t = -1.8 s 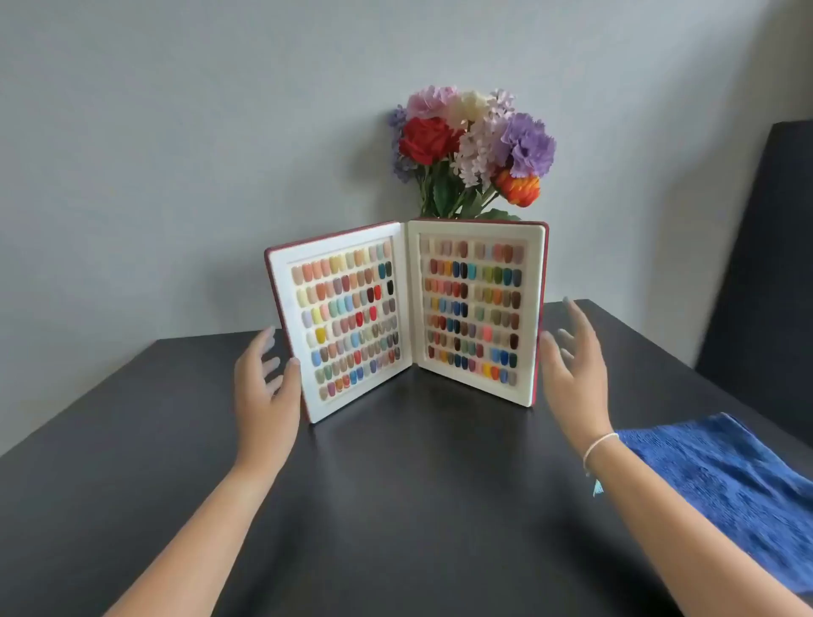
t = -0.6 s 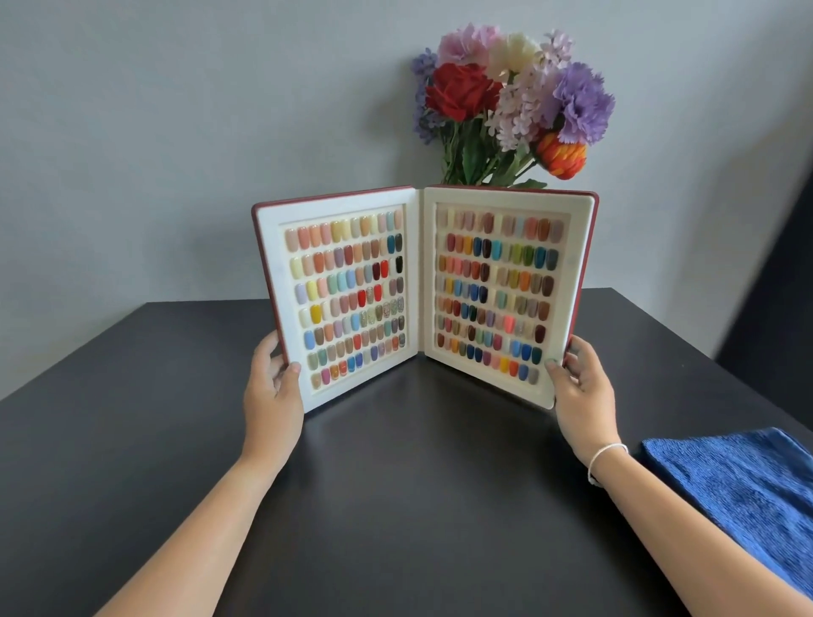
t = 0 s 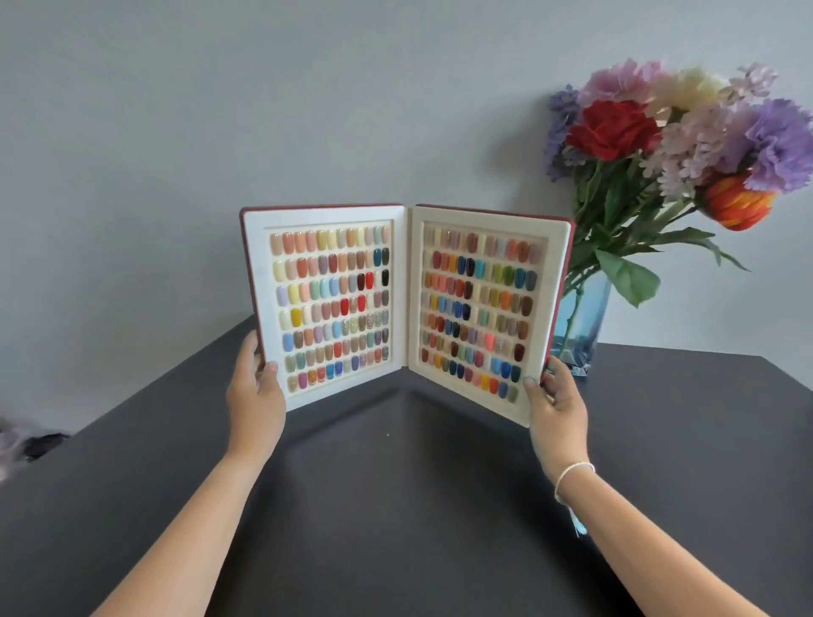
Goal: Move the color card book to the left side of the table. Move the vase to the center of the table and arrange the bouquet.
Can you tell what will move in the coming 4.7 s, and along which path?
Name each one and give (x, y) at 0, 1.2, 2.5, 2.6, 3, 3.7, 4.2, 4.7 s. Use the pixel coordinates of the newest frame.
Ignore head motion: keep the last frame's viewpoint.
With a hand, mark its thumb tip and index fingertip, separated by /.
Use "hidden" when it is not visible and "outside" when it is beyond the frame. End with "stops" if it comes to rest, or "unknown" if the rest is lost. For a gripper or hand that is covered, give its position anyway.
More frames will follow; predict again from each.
nail color card book: (406, 302) (338, 278) (329, 279) (328, 279) stops
left hand: (280, 357)/(272, 326) (236, 331)/(231, 303) (229, 341)/(223, 313) (230, 340)/(225, 313) (231, 340)/(222, 313) (252, 366)/(241, 335) (467, 320)/(465, 292) (593, 221)/(573, 196)
right hand: (523, 379)/(533, 352) (433, 326)/(438, 309) (436, 323)/(437, 304) (436, 322)/(438, 303) (435, 322)/(441, 302) (459, 349)/(469, 323) (651, 332)/(662, 307) (657, 242)/(674, 234)

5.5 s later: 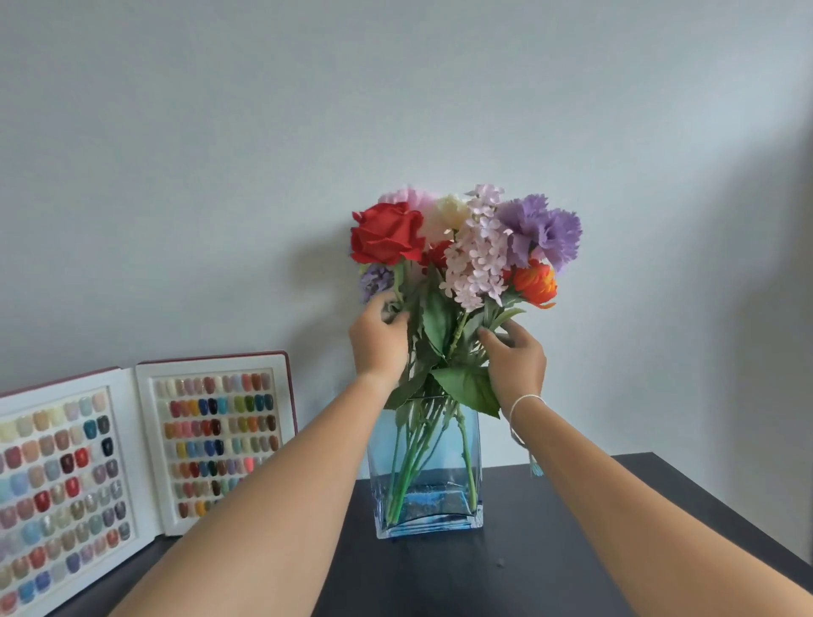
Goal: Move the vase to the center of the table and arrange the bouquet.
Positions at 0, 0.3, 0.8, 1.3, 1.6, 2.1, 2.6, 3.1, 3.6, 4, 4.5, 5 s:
bouquet of mixed flowers: (462, 277) (434, 284) (443, 288) (439, 289) (429, 288) (431, 286) (435, 283) (428, 290) (434, 291) (429, 291) stops
left hand: (402, 313)/(400, 296) (355, 343)/(347, 330) (341, 353)/(331, 345) (343, 356)/(341, 350) (334, 365)/(323, 359) (439, 335)/(440, 326) (416, 301)/(412, 328) (396, 340)/(380, 367) (400, 352)/(396, 343) (374, 385)/(362, 373) (369, 394)/(373, 381) (375, 418)/(398, 409)
right hand: (484, 329)/(479, 322) (473, 328)/(471, 315) (492, 329)/(515, 315) (496, 319)/(494, 318) (480, 315)/(473, 315) (482, 320)/(475, 320) (490, 319)/(484, 316) (492, 316)/(490, 311) (499, 330)/(495, 326) (463, 410)/(456, 375) (468, 421)/(449, 412) (502, 400)/(480, 386)

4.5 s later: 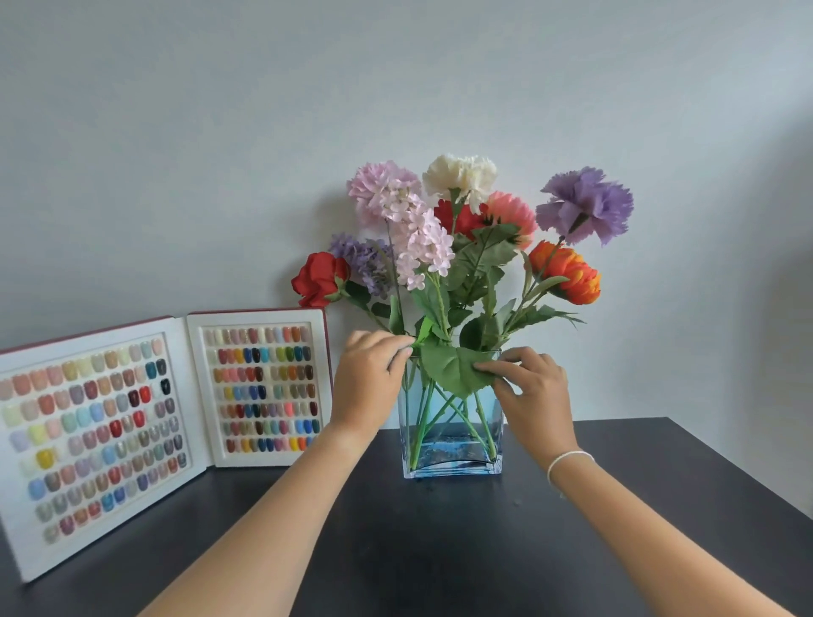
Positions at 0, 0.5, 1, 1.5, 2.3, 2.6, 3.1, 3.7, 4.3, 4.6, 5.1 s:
left hand: (404, 348)/(408, 336) (410, 370)/(431, 362) (440, 362)/(439, 337) (471, 312)/(484, 302) (485, 302)/(482, 309) (469, 320)/(476, 311) (469, 329)/(457, 323) (475, 328)/(484, 309) (453, 360)/(476, 363) (471, 362)/(485, 353) (444, 423)/(464, 400)
right hand: (496, 377)/(478, 368) (529, 359)/(509, 346) (539, 377)/(513, 340) (548, 332)/(540, 311) (550, 340)/(541, 334) (556, 337)/(546, 332) (552, 345)/(544, 341) (552, 344)/(543, 340) (550, 352)/(541, 348) (552, 354)/(544, 344) (568, 379)/(555, 360)

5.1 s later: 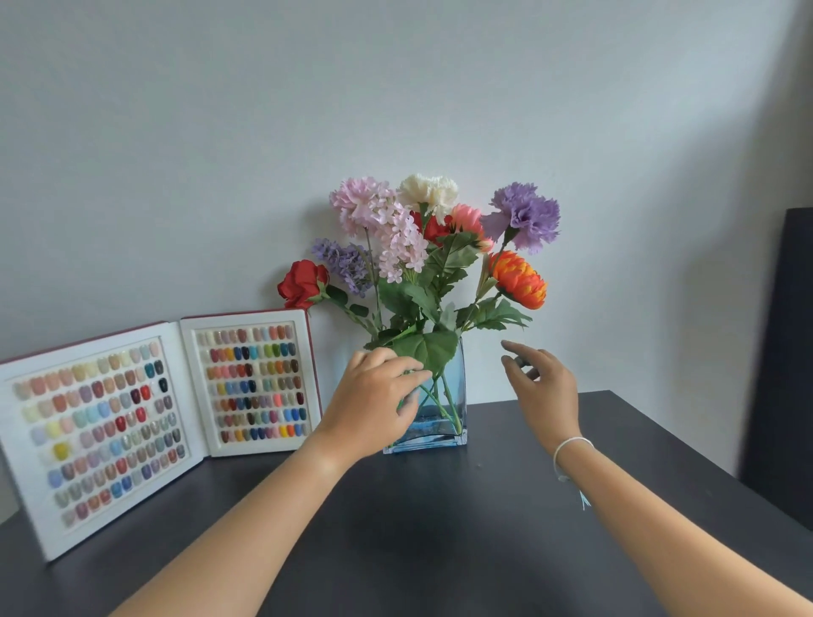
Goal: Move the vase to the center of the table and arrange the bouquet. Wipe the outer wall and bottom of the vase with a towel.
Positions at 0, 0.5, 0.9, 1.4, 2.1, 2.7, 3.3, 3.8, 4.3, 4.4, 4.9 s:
blue glass vase: (429, 396) (429, 396) (429, 396) (429, 396) (429, 396) (429, 396) (429, 396) (429, 396) (420, 392) (419, 392) (412, 409)
blue towel: hidden outside outside outside outside outside outside (511, 503) (462, 435) (456, 434) (422, 448)
left hand: (408, 397)/(425, 378) (409, 524)/(427, 499) (557, 598)/(571, 567) outside/(709, 598) (567, 486)/(574, 481) (420, 412)/(439, 407) (417, 414)/(432, 408) (378, 412)/(389, 406) (368, 358)/(378, 357) (368, 359)/(378, 359) (378, 373)/(372, 385)
right hand: (508, 357)/(499, 342) (549, 453)/(532, 440) (691, 555)/(668, 539) outside (717, 504)/(704, 501) (460, 501)/(441, 474) (468, 473)/(442, 481) (534, 433)/(519, 428) (496, 410)/(485, 404) (491, 412)/(479, 404) (460, 421)/(451, 406)

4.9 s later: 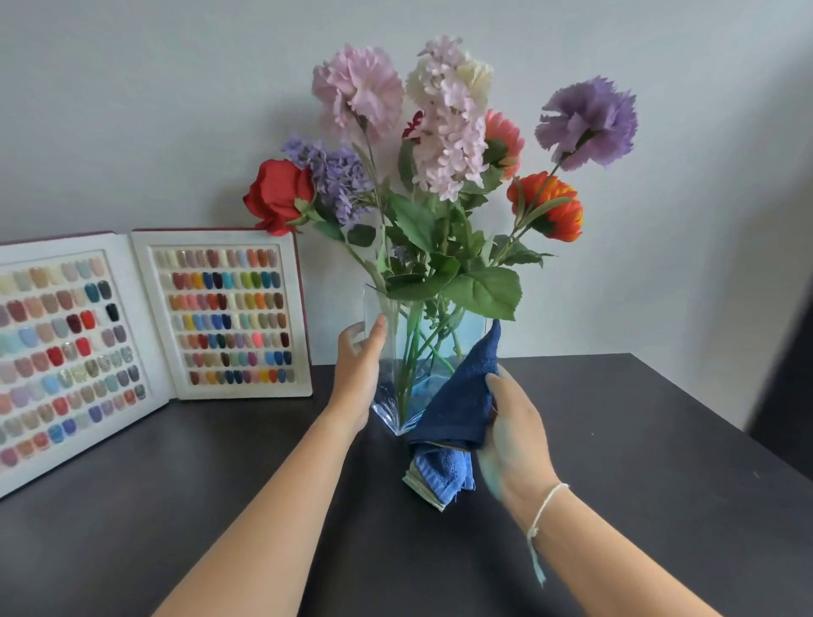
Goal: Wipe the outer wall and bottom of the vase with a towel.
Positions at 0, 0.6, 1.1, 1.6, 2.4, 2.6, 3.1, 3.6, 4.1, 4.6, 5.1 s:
bouquet of mixed flowers: (432, 168) (414, 185) (401, 194) (400, 196) (395, 203) (396, 199) (398, 187) (394, 192) (399, 197) (398, 207) (393, 214)
blue towel: (455, 417) (410, 399) (429, 386) (433, 389) (445, 364) (432, 375) (430, 381) (450, 381) (433, 427) (527, 418) (482, 425)
left hand: (383, 315)/(371, 330) (389, 330)/(388, 331) (394, 329)/(395, 312) (393, 332)/(393, 310) (390, 335)/(391, 316) (392, 336)/(391, 312) (389, 335)/(387, 308) (389, 335)/(390, 313) (396, 337)/(391, 310) (394, 336)/(394, 314) (391, 335)/(388, 310)
right hand: (481, 379)/(469, 360) (410, 360)/(447, 320) (450, 331)/(456, 303) (451, 339)/(463, 312) (462, 309)/(462, 282) (445, 333)/(448, 298) (447, 324)/(453, 290) (459, 341)/(456, 320) (446, 388)/(438, 361) (544, 373)/(521, 370) (461, 382)/(460, 389)

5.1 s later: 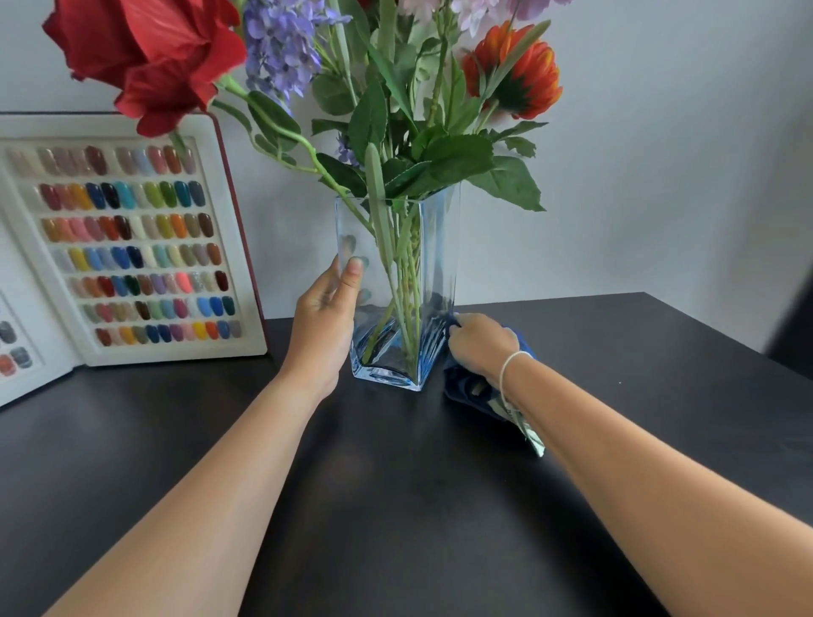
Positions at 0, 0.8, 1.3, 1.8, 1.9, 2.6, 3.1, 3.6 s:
bouquet of mixed flowers: (358, 76) (359, 78) (361, 85) (361, 84) (360, 81) (368, 47) (367, 41) (358, 41)
blue towel: (485, 379) (495, 427) (495, 409) (498, 372) (499, 375) (464, 302) (426, 310) (415, 315)
right hand: (456, 328)/(454, 339) (447, 387)/(421, 358) (463, 379)/(436, 348) (473, 348)/(448, 326) (476, 352)/(443, 327) (483, 260)/(478, 213) (441, 263)/(434, 201) (428, 270)/(425, 200)

